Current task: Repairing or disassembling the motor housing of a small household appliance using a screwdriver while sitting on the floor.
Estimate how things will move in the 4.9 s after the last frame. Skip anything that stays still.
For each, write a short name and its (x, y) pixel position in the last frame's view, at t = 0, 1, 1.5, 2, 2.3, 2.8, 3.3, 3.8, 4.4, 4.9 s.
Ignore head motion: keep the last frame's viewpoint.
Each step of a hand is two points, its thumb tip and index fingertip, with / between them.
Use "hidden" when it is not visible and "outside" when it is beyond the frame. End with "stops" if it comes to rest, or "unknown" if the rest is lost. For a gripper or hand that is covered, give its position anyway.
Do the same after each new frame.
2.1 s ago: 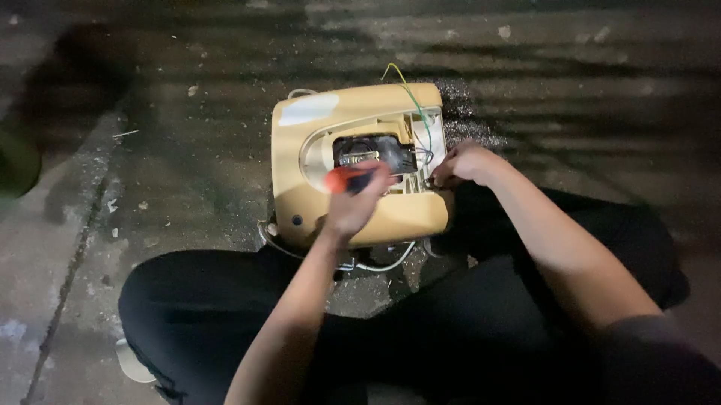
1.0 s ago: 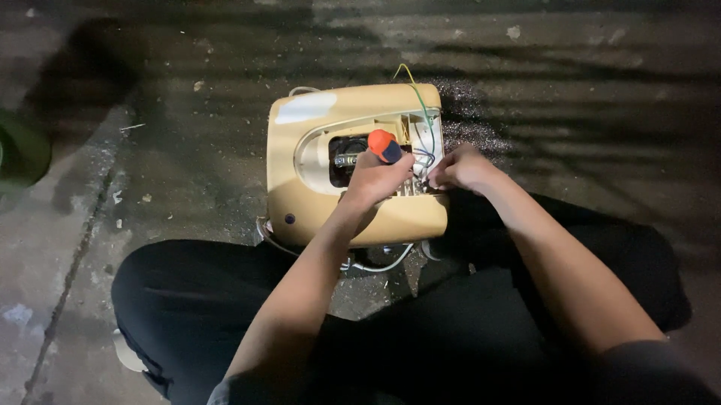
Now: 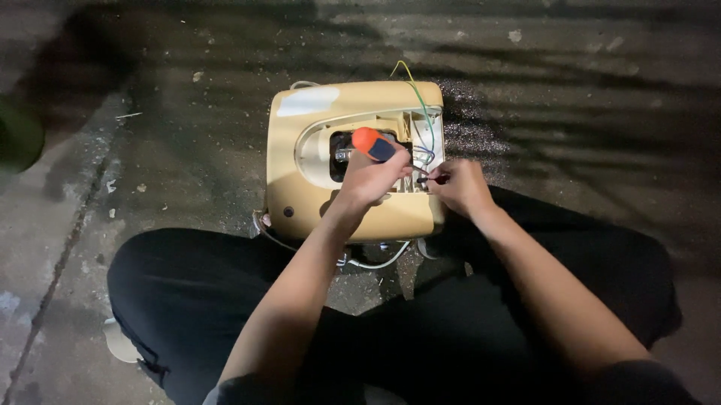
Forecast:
orange and blue screwdriver: (384, 152) (441, 151) (444, 146) (451, 145) (466, 157) (463, 153) (457, 151) (445, 155) (439, 154) (432, 158)
left hand: (409, 154)/(411, 161) (453, 168)/(434, 168) (442, 171)/(437, 164) (441, 168)/(436, 155) (407, 179)/(403, 168) (402, 191)/(405, 175) (420, 175)/(415, 175) (423, 176)/(415, 168) (419, 169)/(419, 169) (419, 174)/(416, 173)
right hand: (428, 187)/(432, 180) (440, 188)/(435, 180) (452, 168)/(449, 126) (453, 162)/(437, 121) (463, 146)/(468, 119) (468, 137)/(470, 118) (456, 129)/(466, 113) (444, 139)/(443, 123) (441, 149)/(433, 126) (437, 149)/(418, 133)

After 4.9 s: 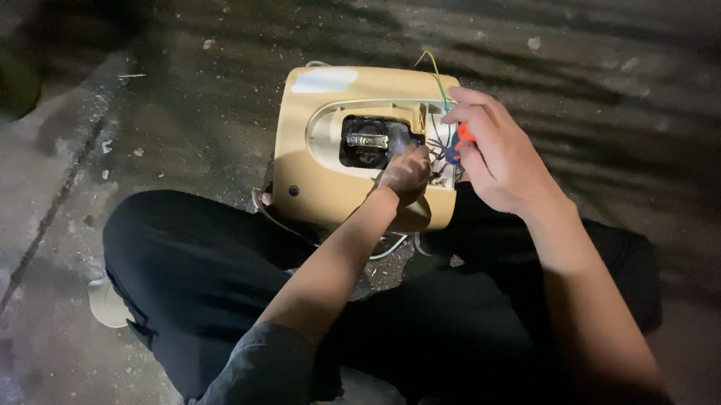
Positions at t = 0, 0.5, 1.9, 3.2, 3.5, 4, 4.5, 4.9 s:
left hand: (425, 172)/(422, 171) (427, 168)/(421, 173) (431, 177)/(427, 167) (431, 164)/(422, 163) (441, 172)/(433, 159) (427, 161)/(426, 158) (419, 167)/(423, 166) (424, 170)/(417, 165)
right hand: (462, 140)/(446, 121) (450, 150)/(450, 127) (469, 124)/(448, 112) (438, 138)/(447, 125) (447, 127)/(453, 105) (484, 132)/(463, 110) (458, 120)/(461, 115) (470, 114)/(488, 104)

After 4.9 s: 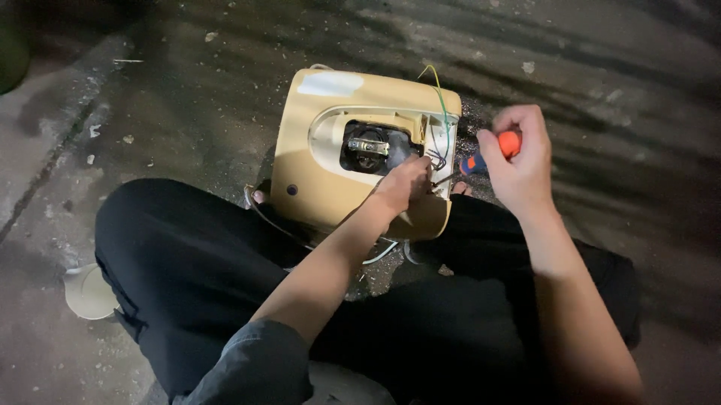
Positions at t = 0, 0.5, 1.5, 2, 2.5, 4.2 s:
orange and blue screwdriver: (475, 164) (470, 159) (494, 159) (495, 157) (485, 159) (381, 136)
left hand: (421, 183)/(415, 178) (428, 177)/(432, 168) (490, 176)/(499, 147) (488, 173)/(500, 149) (475, 171)/(475, 162) (398, 157)/(410, 164)
right hand: (478, 135)/(495, 127) (485, 146)/(475, 121) (479, 158)/(503, 142) (482, 161)/(507, 147) (481, 172)/(496, 139) (547, 402)/(552, 401)

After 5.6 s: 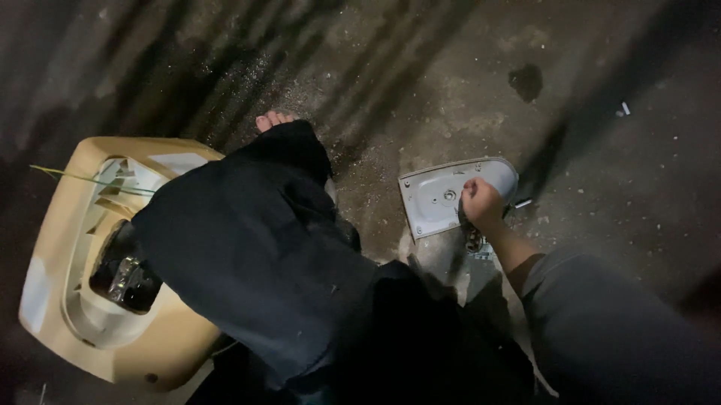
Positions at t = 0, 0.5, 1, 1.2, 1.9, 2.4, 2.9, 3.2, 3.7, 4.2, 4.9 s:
orange and blue screwdriver: hidden hidden outside outside outside outside (199, 344) (194, 302) (187, 292) (151, 268) (127, 229)
right hand: (466, 189)/(467, 186) (495, 182)/(497, 176) (533, 248)/(525, 244) (489, 401)/outside (298, 392)/(301, 400) (202, 392)/(196, 382) (232, 224)/(238, 207) (247, 207)/(253, 195) (217, 232)/(228, 217) (218, 232)/(227, 217) (78, 289)/(22, 280)

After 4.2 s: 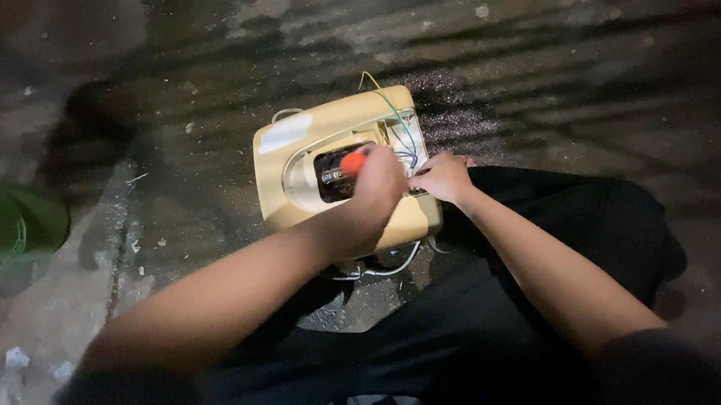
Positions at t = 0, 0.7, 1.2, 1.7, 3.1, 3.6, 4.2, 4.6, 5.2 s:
orange and blue screwdriver: (365, 168) (408, 138) (409, 147) (394, 161) (398, 161) (397, 158) (387, 154) (379, 174) (327, 160)
left hand: (377, 181)/(376, 182) (417, 160)/(411, 155) (397, 190)/(377, 148) (412, 171)/(404, 145) (409, 173)/(404, 133) (412, 180)/(397, 138) (395, 168)/(394, 138) (387, 159)/(355, 164) (321, 153)/(310, 136)
right hand: (408, 183)/(414, 179) (423, 151)/(403, 122) (386, 146)/(420, 120) (392, 166)/(389, 152) (398, 167)/(388, 150) (389, 158)/(401, 141) (381, 172)/(398, 140) (640, 321)/(636, 323) (521, 345)/(522, 347)

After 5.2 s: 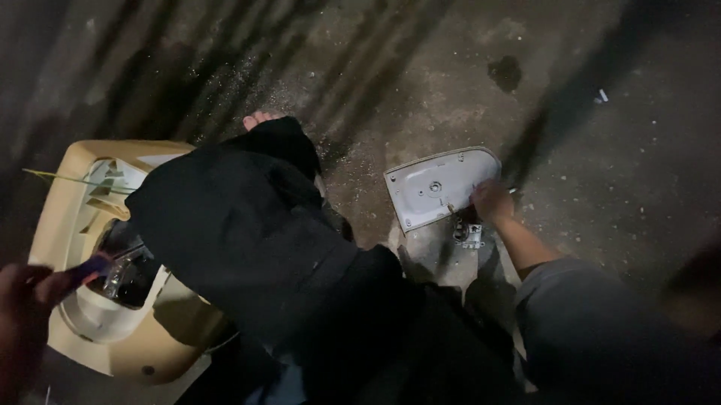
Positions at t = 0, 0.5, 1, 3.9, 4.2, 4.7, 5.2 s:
orange and blue screwdriver: (96, 267) (100, 264) (114, 269) outside outside outside outside
small metal switch assembly with wires: (469, 235) (469, 235) (469, 235) hidden (140, 249) (165, 237) (184, 215)
left hand: (70, 275)/(48, 269) (55, 270)/(52, 265) (101, 288)/(92, 294) outside outside outside outside
right hand: (475, 193)/(479, 193) (473, 188)/(480, 191) (475, 167)/(477, 172) unknown

